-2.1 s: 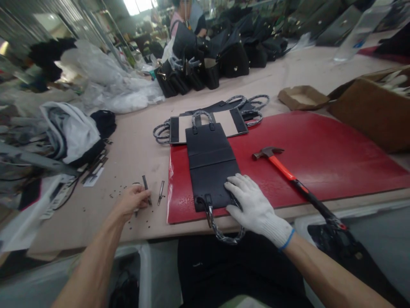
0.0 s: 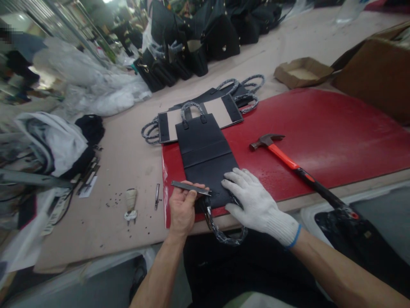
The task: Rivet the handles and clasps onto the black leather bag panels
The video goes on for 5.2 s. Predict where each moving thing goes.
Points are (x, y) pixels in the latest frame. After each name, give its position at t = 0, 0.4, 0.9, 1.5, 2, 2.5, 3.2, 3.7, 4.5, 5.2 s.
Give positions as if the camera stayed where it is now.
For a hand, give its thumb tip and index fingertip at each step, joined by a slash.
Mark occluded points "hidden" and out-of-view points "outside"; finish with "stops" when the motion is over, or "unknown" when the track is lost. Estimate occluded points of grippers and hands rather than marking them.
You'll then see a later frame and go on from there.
claw hammer with orange and black handle: (290, 163) (290, 163) (290, 163) (290, 163) (290, 163) (290, 163) (287, 168) (276, 150) (279, 178) (243, 174)
flat dark metal chisel punch: (191, 187) (191, 189) (190, 188) (194, 188) (200, 189) (206, 189) (209, 188) (209, 186) (212, 188) (214, 198)
left hand: (198, 189)/(193, 186) (196, 190)/(191, 185) (194, 190)/(192, 184) (201, 190)/(198, 186) (206, 191)/(206, 187) (210, 193)/(213, 191) (212, 193)/(215, 190) (211, 193)/(215, 190) (212, 194)/(217, 191) (215, 197)/(218, 194)
right hand: (231, 203)/(222, 183) (231, 202)/(222, 183) (231, 202)/(223, 184) (230, 203)/(223, 184) (231, 203)/(222, 184) (231, 204)/(223, 186) (288, 175)/(286, 170) (263, 165)/(274, 177) (266, 195)/(271, 201) (236, 180)/(244, 181)

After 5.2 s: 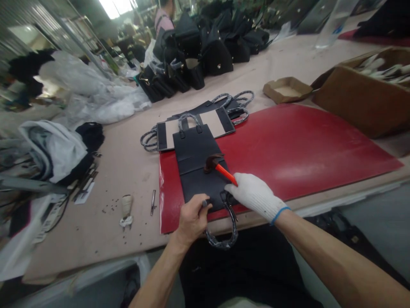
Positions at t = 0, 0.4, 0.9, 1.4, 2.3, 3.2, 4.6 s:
claw hammer with orange and black handle: (233, 180) (234, 180) (233, 180) (235, 181) (251, 185) (231, 178) (232, 178)
flat dark metal chisel punch: (206, 203) (195, 192) (202, 192) (206, 192) (209, 196) (207, 198) (141, 196)
left hand: (207, 202)/(209, 198) (201, 196)/(201, 192) (206, 196)/(208, 193) (208, 196)/(212, 193) (211, 197)/(214, 195) (210, 199)/(212, 196) (144, 194)/(144, 200)
right hand: (228, 185)/(235, 187) (228, 185)/(236, 187) (228, 185)/(236, 187) (229, 184)/(236, 187) (254, 189)/(264, 195) (226, 184)/(233, 185) (226, 184)/(233, 183)

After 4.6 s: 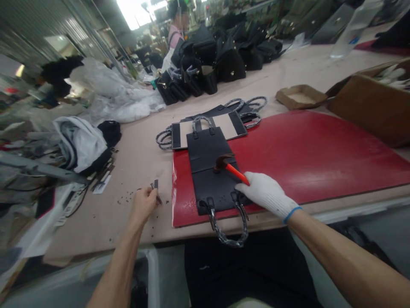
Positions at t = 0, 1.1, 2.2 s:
left hand: (158, 189)/(157, 195) (214, 189)/(214, 189) (217, 192)/(222, 193)

